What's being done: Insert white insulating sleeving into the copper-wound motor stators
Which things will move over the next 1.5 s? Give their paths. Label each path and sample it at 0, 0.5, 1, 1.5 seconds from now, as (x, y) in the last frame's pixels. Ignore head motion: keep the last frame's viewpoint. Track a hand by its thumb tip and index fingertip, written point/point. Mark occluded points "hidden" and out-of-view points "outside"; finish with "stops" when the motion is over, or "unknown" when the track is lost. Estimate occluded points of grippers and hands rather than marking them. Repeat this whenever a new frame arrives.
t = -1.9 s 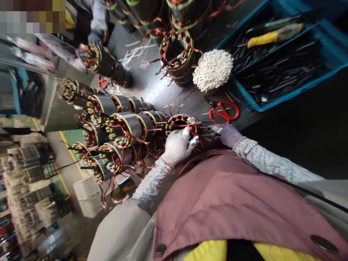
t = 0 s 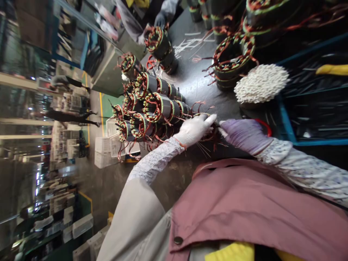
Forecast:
left hand: (206, 129)/(212, 119) (205, 134)/(204, 135) (202, 131)/(202, 129) (205, 137)/(203, 136)

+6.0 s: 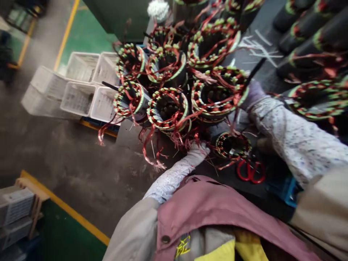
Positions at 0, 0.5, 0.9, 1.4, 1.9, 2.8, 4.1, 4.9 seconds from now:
left hand: (208, 154)/(209, 152) (233, 160)/(238, 159) (236, 167)/(237, 155) (246, 153)/(245, 151) (245, 165)/(233, 166) (242, 150)/(246, 150) (248, 163)/(241, 161) (241, 157)/(235, 152)

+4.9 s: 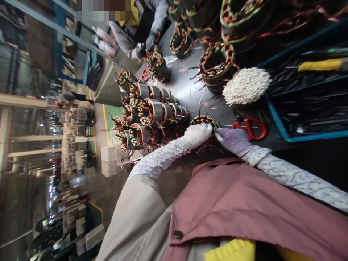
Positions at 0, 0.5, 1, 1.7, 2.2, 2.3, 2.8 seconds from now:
copper-wound motor stator: (204, 128) (204, 128) (199, 126) (213, 128) (220, 129) (221, 127) (217, 130)
copper-wound motor stator: hidden hidden (182, 138) (186, 139) (186, 139) (186, 142) (188, 152)
left hand: (205, 129)/(206, 127) (226, 143)/(228, 144) (214, 136)/(214, 135) (197, 149)/(200, 146) (198, 148)/(197, 146) (198, 151)/(198, 149) (199, 163)/(200, 161)
right hand: (216, 134)/(218, 135) (218, 136)/(218, 136) (195, 113)/(192, 115) (214, 127)/(219, 117) (223, 125)/(224, 115) (225, 125)/(228, 114) (195, 146)/(193, 142)

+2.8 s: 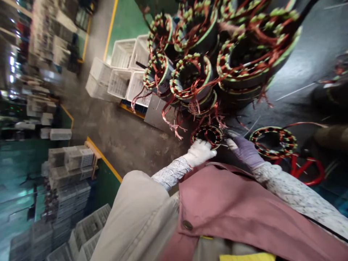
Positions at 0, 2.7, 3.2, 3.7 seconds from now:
copper-wound motor stator: (208, 138) (277, 138) (269, 137) (265, 137)
left hand: (212, 154)/(211, 153) (268, 137)/(281, 136) (274, 139)/(275, 136) unknown
right hand: (226, 139)/(222, 132) (277, 142)/(276, 137) (277, 142)/(270, 133) (265, 150)/(270, 136)

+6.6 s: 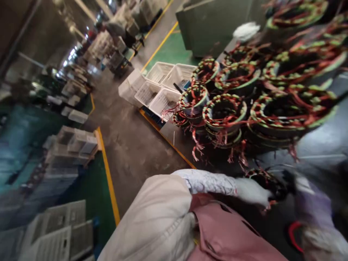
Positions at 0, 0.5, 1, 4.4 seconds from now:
copper-wound motor stator: (262, 187) (213, 145) (177, 114) hidden

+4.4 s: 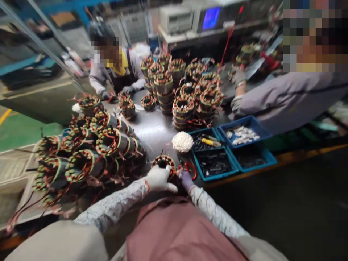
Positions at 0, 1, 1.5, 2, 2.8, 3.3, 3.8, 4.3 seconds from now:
copper-wound motor stator: (164, 168) (158, 173) stops
left hand: (175, 190)/(168, 173) (164, 185)/(164, 172) (168, 186)/(166, 173) (167, 187)/(166, 174) (171, 168)/(176, 160) (152, 165)/(155, 163) (165, 186)/(164, 171) (166, 185)/(166, 170)
right hand: (171, 169)/(171, 173) (215, 161)/(216, 164) (181, 179)/(184, 178) (173, 174)/(174, 171) (180, 175)/(181, 173) (218, 170)/(217, 168) (219, 166)/(218, 165) (180, 181)/(179, 180)

